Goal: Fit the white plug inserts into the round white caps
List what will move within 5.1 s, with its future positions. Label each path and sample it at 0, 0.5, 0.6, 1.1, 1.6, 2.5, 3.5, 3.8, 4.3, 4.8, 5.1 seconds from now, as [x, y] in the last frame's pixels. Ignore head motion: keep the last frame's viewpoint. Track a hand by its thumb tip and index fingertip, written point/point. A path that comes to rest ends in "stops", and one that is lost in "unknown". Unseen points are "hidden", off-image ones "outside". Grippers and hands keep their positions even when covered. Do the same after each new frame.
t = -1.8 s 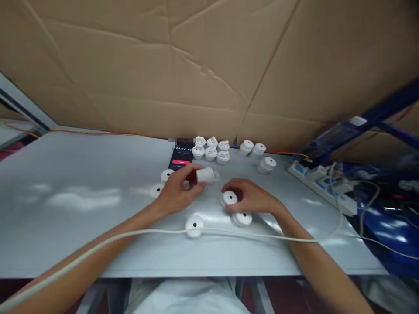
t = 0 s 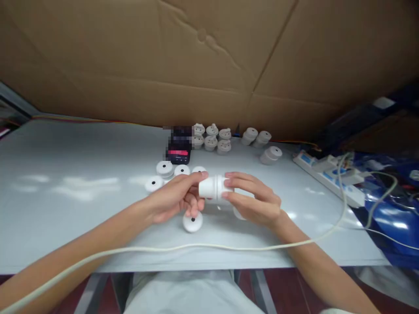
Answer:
white plug insert: [207, 188] [212, 189] [213, 190] [215, 191] [242, 162] [253, 154] stops
round white cap: [224, 188] [228, 189] [229, 188] [231, 187] [250, 159] [258, 148] stops
white plug insert: [224, 147] [224, 147] [224, 147] [224, 147] [224, 147] [224, 147] [229, 171] [213, 185] [209, 189] [210, 185] [216, 190]
round white cap: [239, 214] [239, 214] [239, 214] [239, 214] [239, 214] [239, 214] [258, 171] [233, 187] [225, 189] [227, 186] [230, 184]
left hand: [210, 173]/[210, 196] [208, 198]/[219, 186] [208, 198]/[221, 185] [211, 201]/[222, 193] [211, 201]/[218, 193] [205, 188]/[208, 184] [233, 183]/[229, 168] [219, 192]/[215, 180] [218, 194]/[215, 188] [214, 196]/[214, 178] [210, 196]/[219, 181]
right hand: [229, 198]/[221, 197] [224, 190]/[222, 183] [226, 186]/[221, 183] [230, 179]/[224, 181] [243, 163]/[251, 153] [241, 182]/[241, 175] [245, 182]/[248, 164] [228, 202]/[228, 182] [225, 205]/[223, 187] [227, 181]/[220, 181] [227, 181]/[224, 179]

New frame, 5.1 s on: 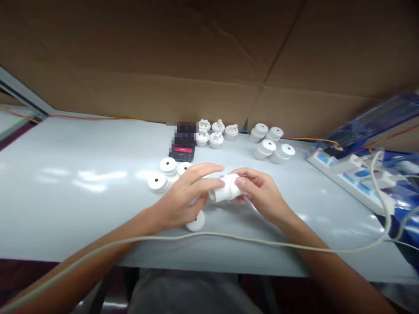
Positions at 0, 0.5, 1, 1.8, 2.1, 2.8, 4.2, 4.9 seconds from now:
white plug insert: [218, 191] [214, 187] [246, 140] [243, 136] stops
round white cap: [233, 186] [229, 187] [254, 135] [248, 129] stops
white plug insert: [231, 132] [231, 132] [231, 132] [229, 138] [229, 168] [186, 154] [197, 178] [200, 179]
round white cap: [203, 169] [203, 169] [203, 169] [203, 169] [203, 169] [210, 176] [215, 180] [220, 181]
left hand: [213, 196]/[223, 181] [214, 196]/[214, 190] [206, 191]/[210, 185] [208, 201]/[206, 203] [206, 195]/[210, 188] [185, 161]/[181, 149] [201, 164]/[198, 185] [204, 189]/[203, 176]
right hand: [231, 181]/[229, 178] [225, 190]/[226, 180] [251, 139]/[251, 130] [235, 143]/[230, 135] [232, 167]/[234, 166] [207, 187]/[208, 174] [218, 192]/[209, 186] [212, 190]/[218, 175]

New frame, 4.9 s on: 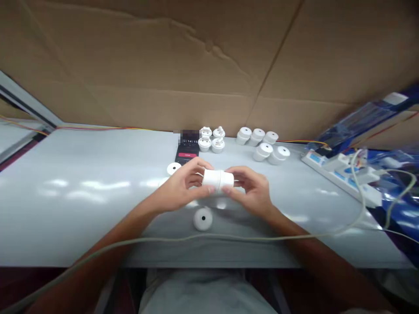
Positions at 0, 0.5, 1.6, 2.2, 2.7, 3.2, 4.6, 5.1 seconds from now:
white plug insert: [211, 179] [211, 180] [234, 164] [245, 155] stops
round white cap: [227, 181] [226, 181] [242, 163] [250, 149] stops
white plug insert: [218, 145] [218, 145] [218, 145] [218, 145] [218, 145] [218, 145] [217, 171] [216, 177]
round white cap: [203, 219] [203, 219] [203, 219] [203, 219] [203, 219] [225, 182] [239, 171] [232, 178]
round white cap: hidden hidden hidden hidden [192, 175] [201, 179] hidden hidden
left hand: [215, 188]/[212, 177] [213, 175]/[209, 171] [212, 187]/[214, 174] [206, 180]/[208, 174] [194, 179]/[193, 169] [205, 187]/[204, 175] [226, 184]/[217, 167] [224, 185]/[219, 175]
right hand: [221, 189]/[224, 176] [222, 184]/[226, 174] [234, 169]/[237, 158] [244, 163]/[247, 148] [218, 208]/[205, 185] [225, 191]/[217, 177] [235, 176]/[235, 166] [227, 187]/[232, 174]

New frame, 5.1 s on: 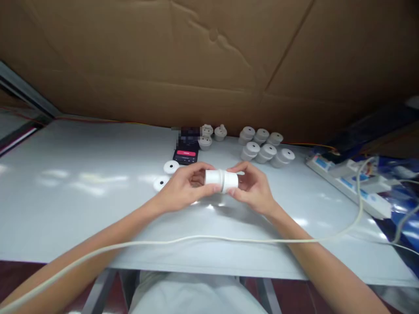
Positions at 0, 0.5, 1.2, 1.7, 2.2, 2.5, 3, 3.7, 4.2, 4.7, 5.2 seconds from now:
white plug insert: [213, 179] [211, 182] [213, 179] [215, 177] [231, 140] [231, 137] stops
round white cap: [230, 181] [226, 183] [228, 179] [230, 176] [236, 134] [235, 131] stops
white plug insert: [221, 133] [221, 133] [221, 133] [221, 133] [221, 133] [221, 133] [218, 139] [202, 166] [195, 163] [203, 170] [205, 173]
round white cap: hidden hidden hidden hidden [202, 183] [202, 183] [202, 183] [202, 183] [223, 169] [219, 174] [222, 175]
left hand: [221, 189]/[217, 176] [217, 175]/[210, 188] [216, 175]/[212, 170] [214, 184]/[213, 173] [204, 174]/[204, 169] [205, 177]/[202, 177] [205, 178]/[199, 181] [203, 174]/[197, 163] [198, 168]/[194, 157] [208, 176]/[204, 164] [210, 181]/[210, 171]
right hand: [225, 190]/[230, 177] [224, 195]/[224, 176] [226, 182]/[226, 171] [228, 182]/[230, 169] [233, 139]/[231, 130] [233, 135]/[231, 129] [224, 143]/[220, 139] [213, 177]/[217, 169] [218, 180]/[221, 162] [217, 187]/[216, 169] [217, 183]/[218, 169]

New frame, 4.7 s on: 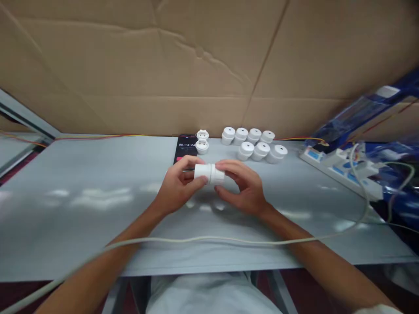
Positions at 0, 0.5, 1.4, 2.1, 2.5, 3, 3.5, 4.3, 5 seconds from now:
white plug insert: [203, 173] [206, 175] [217, 166] [227, 151] stops
round white cap: [218, 174] [221, 176] [224, 164] [229, 145] stops
white plug insert: [202, 147] [202, 147] [202, 147] [202, 147] [218, 157] [206, 184] [205, 189] [199, 185] [206, 185]
round white cap: [170, 172] [170, 172] [170, 172] hidden hidden [172, 177] [208, 183] [213, 183] [219, 183]
left hand: [208, 178]/[203, 167] [211, 181]/[210, 173] [204, 183]/[205, 161] [195, 159]/[194, 152] [211, 164]/[210, 157] [175, 183]/[171, 177] [211, 197]/[208, 176] [209, 175]/[205, 187] [208, 193]/[213, 178]
right hand: [217, 187]/[215, 170] [217, 183]/[216, 171] [219, 173]/[224, 159] [229, 159]/[227, 147] [220, 175]/[220, 152] [211, 198]/[203, 175] [213, 197]/[206, 173] [220, 190]/[213, 184] [216, 173]/[216, 191]

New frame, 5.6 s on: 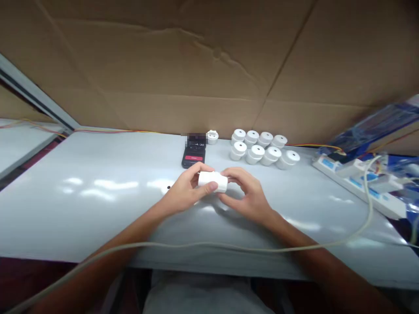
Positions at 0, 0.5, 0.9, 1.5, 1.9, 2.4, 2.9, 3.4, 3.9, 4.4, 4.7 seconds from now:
white plug insert: [206, 181] [213, 183] [210, 180] [210, 181] [209, 180] [212, 184] [214, 180] [217, 192] [229, 150] [230, 141] [230, 141]
round white cap: [221, 182] [228, 185] [224, 182] [226, 184] [224, 182] [227, 184] [228, 182] [222, 186] [231, 144] [231, 133] [231, 133]
white plug insert: [211, 136] [211, 136] [211, 136] [211, 136] [211, 136] [211, 136] [211, 136] [211, 136] [214, 137] [217, 139] [231, 168]
left hand: [221, 183]/[215, 176] [219, 190]/[219, 179] [218, 184]/[215, 172] [219, 181]/[218, 175] [219, 180]/[214, 174] [221, 192]/[218, 177] [217, 183]/[214, 178] [217, 200]/[222, 180] [225, 152]/[228, 141] [222, 144]/[221, 132] [231, 171]/[230, 155]
right hand: [221, 193]/[220, 178] [223, 181]/[223, 188] [222, 194]/[222, 178] [222, 193]/[223, 175] [224, 193]/[222, 176] [223, 185]/[222, 182] [223, 185]/[224, 178] [218, 196]/[230, 178] [231, 184]/[232, 184] [229, 184]/[229, 187] [231, 179]/[234, 163]

